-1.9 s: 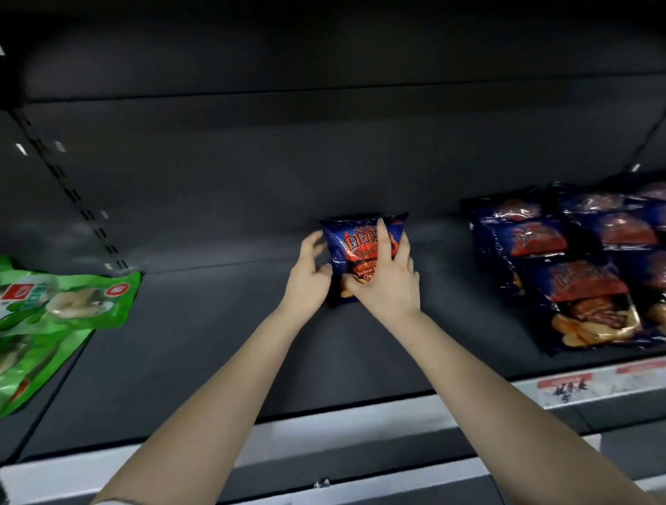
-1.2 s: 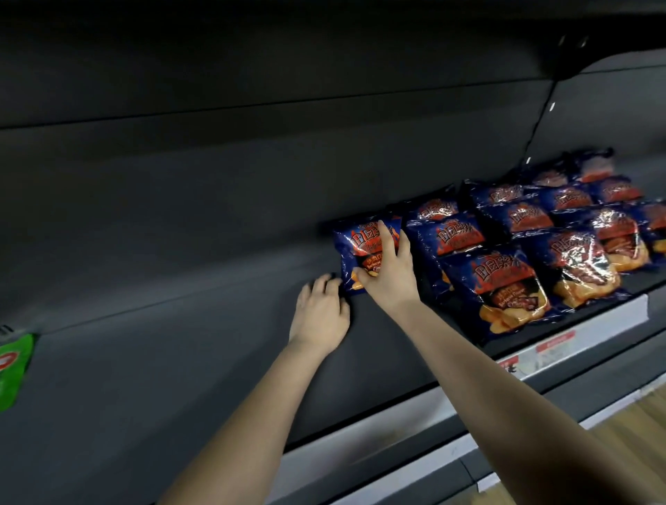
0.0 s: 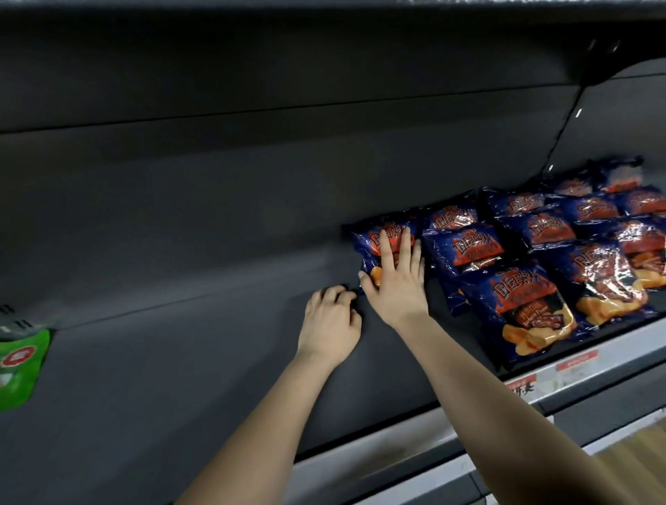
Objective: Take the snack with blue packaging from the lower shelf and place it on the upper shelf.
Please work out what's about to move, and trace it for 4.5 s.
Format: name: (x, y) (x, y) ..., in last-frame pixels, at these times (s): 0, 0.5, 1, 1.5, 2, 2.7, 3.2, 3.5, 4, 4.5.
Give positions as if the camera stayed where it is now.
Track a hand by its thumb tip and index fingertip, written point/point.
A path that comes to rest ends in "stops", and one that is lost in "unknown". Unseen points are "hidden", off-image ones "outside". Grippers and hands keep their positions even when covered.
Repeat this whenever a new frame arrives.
blue chip bag: hidden hidden hidden outside outside outside outside outside outside (176, 274)
left hand: (352, 304)/(352, 285) (354, 304)/(355, 288) (252, 317)/(251, 298) outside outside outside outside outside outside (153, 351)/(151, 334)
right hand: (363, 271)/(386, 231) (357, 275)/(383, 231) (264, 285)/(266, 247) (41, 379)/(39, 341) outside outside outside outside outside (203, 298)/(161, 254)

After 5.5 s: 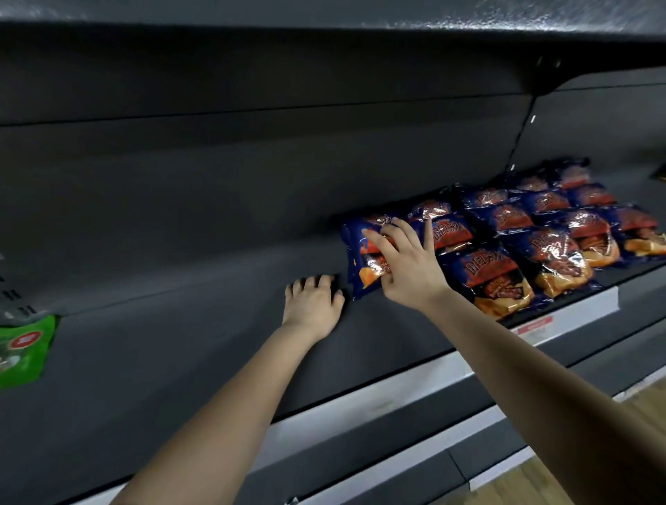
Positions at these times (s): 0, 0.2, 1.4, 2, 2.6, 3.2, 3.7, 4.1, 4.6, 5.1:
blue chip bag: (383, 255) (392, 266) stops
left hand: (337, 289)/(330, 278) (339, 295)/(332, 280) (340, 294)/(332, 278) (196, 326)/(186, 312) outside outside outside outside outside outside
right hand: (392, 276)/(369, 232) (400, 280)/(376, 238) (353, 273)/(373, 227) (219, 290)/(205, 254) outside outside outside outside outside outside

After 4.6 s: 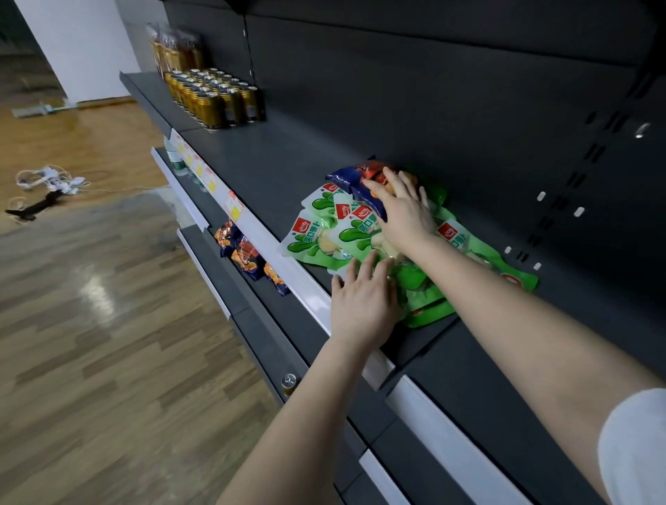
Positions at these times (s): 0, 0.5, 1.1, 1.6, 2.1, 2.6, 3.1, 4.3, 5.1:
blue chip bag: (369, 184) (445, 253) (584, 343) outside outside outside outside hidden hidden
left hand: (392, 278)/(388, 256) (390, 281)/(386, 256) (510, 300)/(486, 280) outside outside outside outside outside outside
right hand: (379, 214)/(368, 176) (454, 299)/(438, 255) (597, 403)/(590, 344) outside outside outside outside unknown

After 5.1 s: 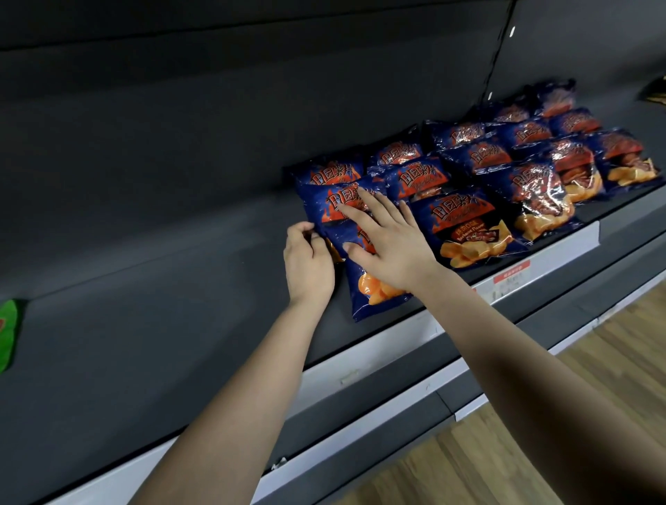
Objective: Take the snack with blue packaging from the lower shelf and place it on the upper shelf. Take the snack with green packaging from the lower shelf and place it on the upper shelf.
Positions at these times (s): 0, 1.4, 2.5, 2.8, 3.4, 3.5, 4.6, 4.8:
left hand: (311, 234)/(314, 223) (139, 269)/(150, 266) outside outside outside outside outside outside
right hand: (347, 241)/(340, 202) (118, 249)/(103, 210) outside outside outside outside outside outside

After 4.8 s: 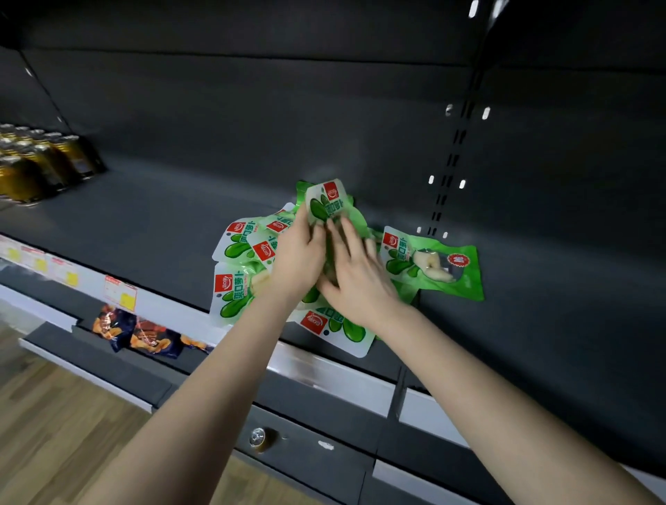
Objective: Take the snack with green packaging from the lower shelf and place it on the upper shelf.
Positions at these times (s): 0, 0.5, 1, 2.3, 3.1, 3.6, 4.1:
green and white snack pouch: (338, 221) (399, 209) (555, 264) outside outside outside outside
left hand: (316, 221)/(323, 206) (368, 187)/(378, 187) (527, 228)/(542, 223) outside/(650, 295) outside/(648, 298) (632, 313)/(610, 284) (423, 312)/(405, 284)
right hand: (318, 267)/(331, 216) (418, 237)/(433, 197) (564, 284)/(609, 236) outside outside outside (453, 294)/(442, 263)

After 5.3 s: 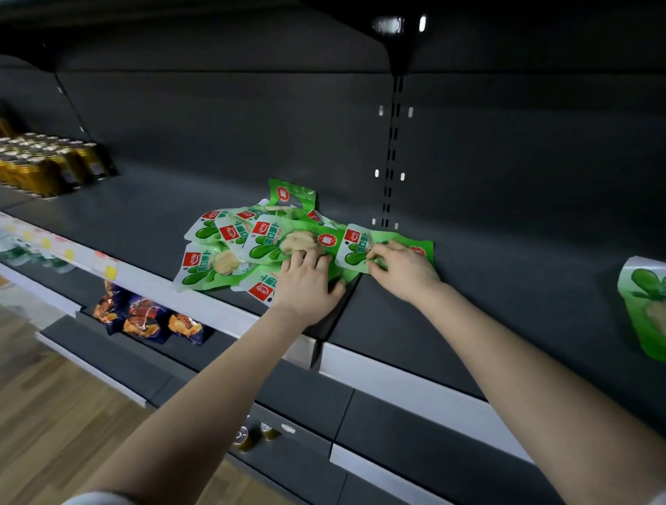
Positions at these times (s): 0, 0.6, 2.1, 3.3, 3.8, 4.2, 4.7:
green and white snack pouch: (383, 252) (461, 283) outside outside outside hidden hidden
left hand: (342, 277)/(327, 252) (430, 278)/(418, 259) (614, 329)/(597, 297) (611, 330)/(595, 296) (452, 277)/(449, 254) (295, 269)/(290, 244) (258, 282)/(256, 256)
right hand: (368, 262)/(368, 258) (445, 276)/(450, 267) outside (645, 337)/(654, 305) (478, 264)/(479, 237) (323, 264)/(321, 238) (272, 267)/(280, 235)

